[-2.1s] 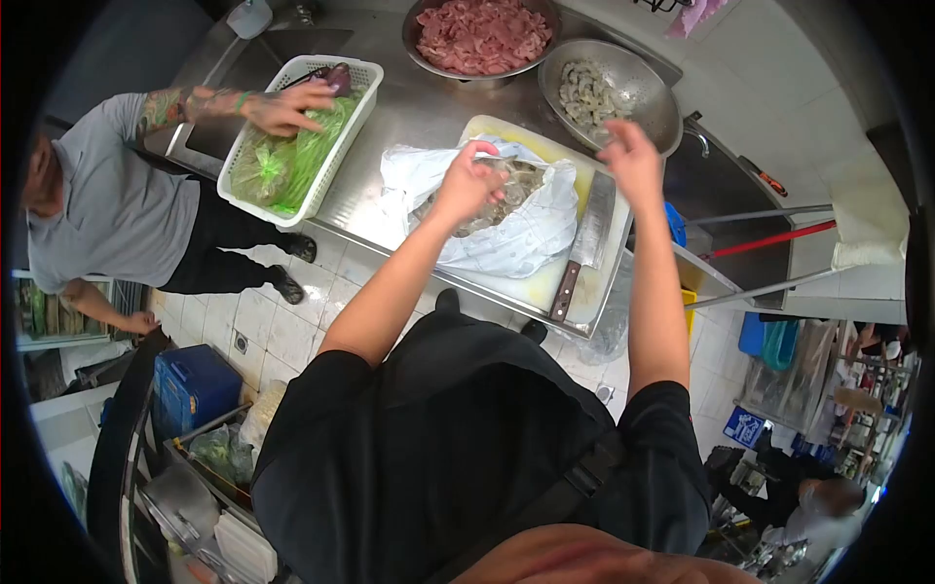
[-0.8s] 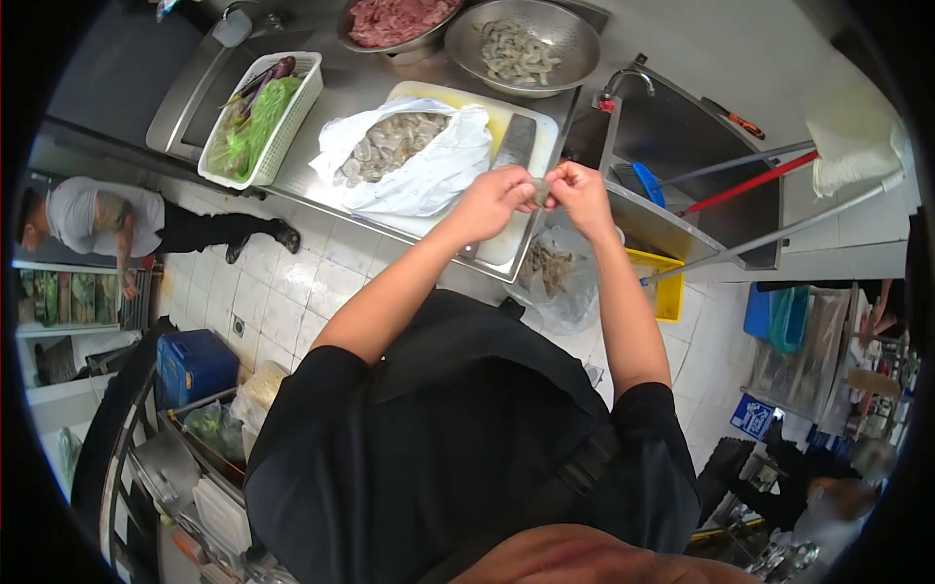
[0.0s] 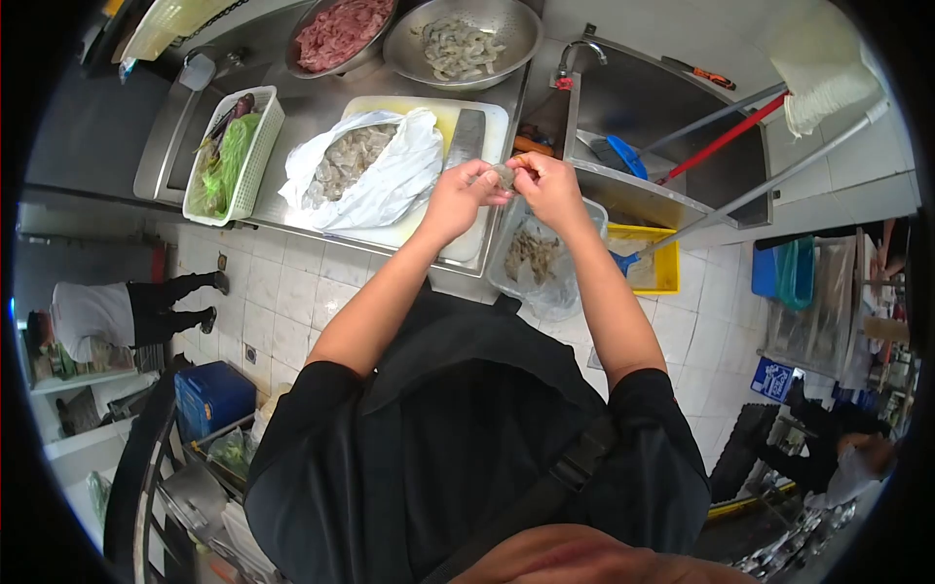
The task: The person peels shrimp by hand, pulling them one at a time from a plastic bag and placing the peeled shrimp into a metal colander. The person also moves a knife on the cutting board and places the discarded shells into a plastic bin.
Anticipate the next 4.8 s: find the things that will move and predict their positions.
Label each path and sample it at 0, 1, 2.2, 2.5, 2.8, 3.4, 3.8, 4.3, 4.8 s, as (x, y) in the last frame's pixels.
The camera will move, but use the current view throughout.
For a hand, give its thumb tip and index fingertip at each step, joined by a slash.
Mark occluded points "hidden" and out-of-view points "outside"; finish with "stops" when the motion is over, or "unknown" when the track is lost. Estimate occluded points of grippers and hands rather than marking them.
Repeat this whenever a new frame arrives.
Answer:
raw grey shrimp: (504, 177) (505, 171) (546, 197) hidden hidden hidden hidden hidden hidden
left hand: (495, 174)/(503, 180) (491, 171)/(500, 175) (521, 189)/(516, 202) (511, 203)/(504, 181) (364, 187)/(366, 186) (321, 158)/(329, 160) (341, 161)/(347, 168) (320, 165)/(326, 176) (310, 170)/(321, 178)
right hand: (522, 175)/(517, 166) (514, 165)/(505, 161) (568, 187)/(560, 190) (514, 99)/(520, 82) (366, 151)/(356, 147) (333, 157)/(341, 156) (338, 166)/(346, 151) (320, 160)/(319, 147) (326, 158)/(322, 155)

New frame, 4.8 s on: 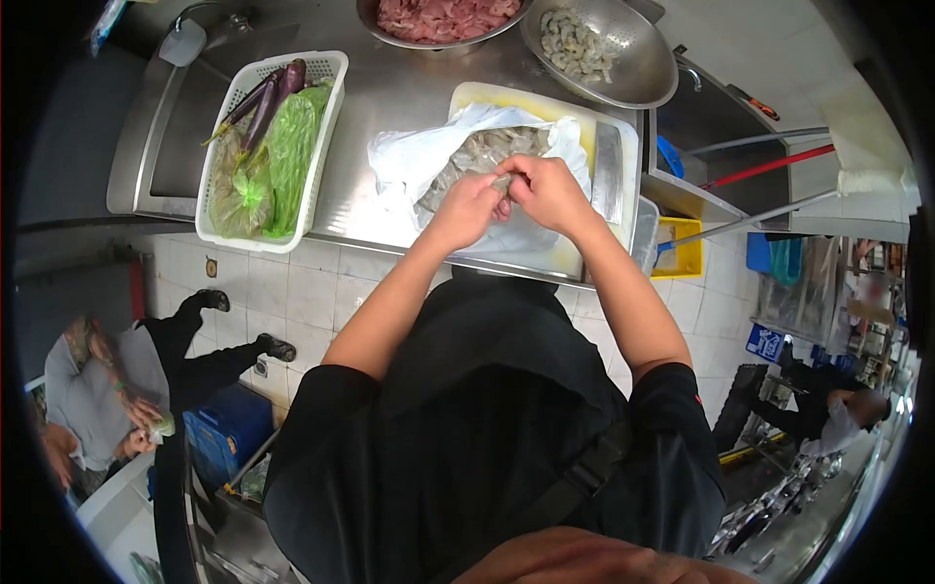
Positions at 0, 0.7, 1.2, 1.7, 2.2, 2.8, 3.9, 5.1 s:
raw grey shrimp: (503, 182) (524, 185) (587, 172) (614, 177) (612, 181) (647, 165) (683, 211) hidden
left hand: (495, 192)/(506, 202) (513, 197)/(521, 205) (577, 175)/(589, 186) (607, 178)/(614, 191) (612, 189)/(612, 198) (632, 176)/(631, 192) (677, 220)/(674, 233) (444, 191)/(437, 181)
right hand: (522, 180)/(507, 172) (543, 171)/(528, 168) (609, 180)/(596, 162) (628, 188)/(615, 172) (616, 178)/(605, 172) (660, 176)/(661, 172) (692, 215)/(692, 194) (464, 145)/(470, 133)

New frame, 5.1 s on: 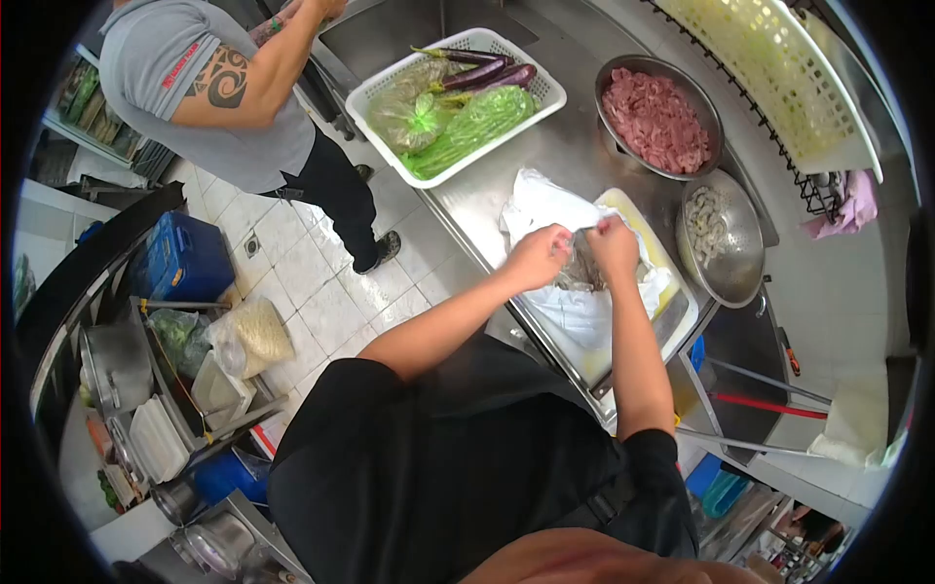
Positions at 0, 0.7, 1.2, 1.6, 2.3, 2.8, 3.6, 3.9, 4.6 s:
raw grey shrimp: (581, 238) (635, 281) (634, 286) (666, 310) (697, 368) (701, 386) (697, 366) (702, 365) (703, 391)
left hand: (569, 252)/(568, 241) (635, 282)/(627, 295) (628, 286)/(625, 293) (663, 300)/(660, 313) (694, 360)/(687, 373) (700, 379)/(690, 389) (695, 359)/(688, 372) (701, 361)/(692, 371) (701, 388)/(691, 398)
right hand: (599, 233)/(607, 228) (638, 293)/(641, 282) (645, 286)/(638, 277) (662, 321)/(664, 309) (711, 385)/(699, 381) (703, 398)/(709, 382) (695, 373)/(705, 365) (698, 368)/(698, 359) (709, 394)/(704, 386)

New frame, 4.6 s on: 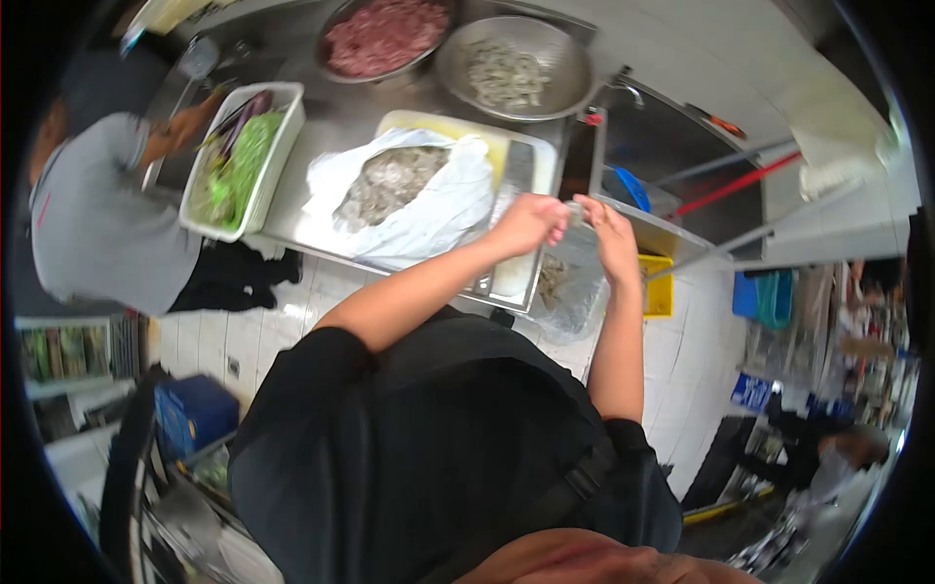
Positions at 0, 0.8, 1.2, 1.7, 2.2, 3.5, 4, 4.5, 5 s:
raw grey shrimp: (574, 210) (598, 268) (539, 74) hidden hidden hidden hidden hidden hidden
raw grey shrimp: hidden hidden hidden hidden (358, 141) (353, 166) (356, 164) (365, 159) (383, 154)
left hand: (563, 209)/(562, 227) (543, 221)/(543, 221) (396, 159)/(395, 152) (383, 162)/(386, 152) (364, 147)/(364, 135) (345, 177)/(352, 192) (342, 170)/(356, 180) (350, 162)/(364, 172) (359, 157)/(371, 164)
right hand: (585, 209)/(579, 205) (597, 253)/(599, 260) (541, 86)/(547, 82) (580, 242)/(589, 237) (366, 166)/(364, 146) (363, 175)/(363, 162) (368, 162)/(364, 161) (372, 165)/(371, 154) (402, 155)/(394, 151)

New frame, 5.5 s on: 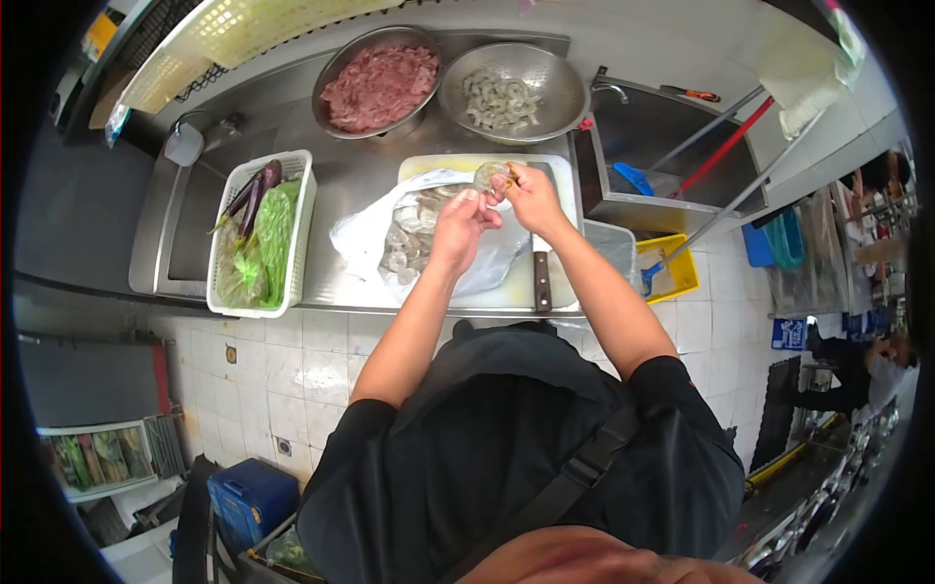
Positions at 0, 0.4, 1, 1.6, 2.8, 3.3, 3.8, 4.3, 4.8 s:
raw grey shrimp: (489, 174) (574, 190) (629, 210) (630, 205) hidden hidden hidden hidden hidden
raw grey shrimp: hidden hidden hidden hidden hidden (460, 202) (468, 204) (484, 210) (486, 192)
left hand: (472, 193)/(480, 208) (553, 189)/(554, 208) (617, 207)/(618, 219) (619, 208)/(622, 220) (404, 250)/(408, 250) (452, 209)/(452, 216) (464, 211)/(477, 222) (471, 215)/(483, 224) (473, 198)/(483, 210)
right hand: (493, 179)/(493, 185) (596, 195)/(595, 198) (638, 209)/(632, 206) (638, 205)/(631, 206) (437, 212)/(435, 198) (470, 198)/(473, 200) (475, 208)/(468, 199) (492, 196)/(483, 197) (499, 198)/(500, 192)

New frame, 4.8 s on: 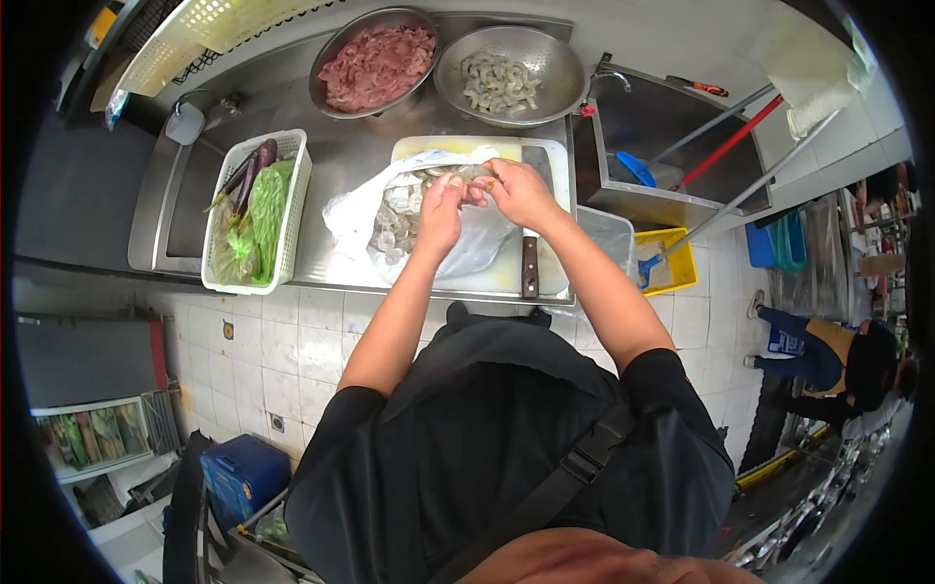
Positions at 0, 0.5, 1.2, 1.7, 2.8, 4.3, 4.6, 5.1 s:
raw grey shrimp: (472, 174) (516, 166) (604, 206) hidden hidden hidden hidden hidden
raw grey shrimp: hidden hidden hidden hidden (450, 187) (537, 170) (574, 177) (611, 191)
left hand: (458, 180)/(468, 192) (498, 176)/(503, 195) (587, 213)/(576, 214) (460, 212)/(459, 208) (450, 188)/(457, 204) (511, 169)/(515, 190) (546, 169)/(550, 191) (602, 188)/(604, 209)
right hand: (485, 180)/(487, 174) (541, 166)/(540, 170) (614, 197)/(619, 198) (439, 173)/(437, 165) (459, 197)/(453, 181) (534, 179)/(534, 182) (574, 189)/(570, 192) (620, 213)/(625, 203)

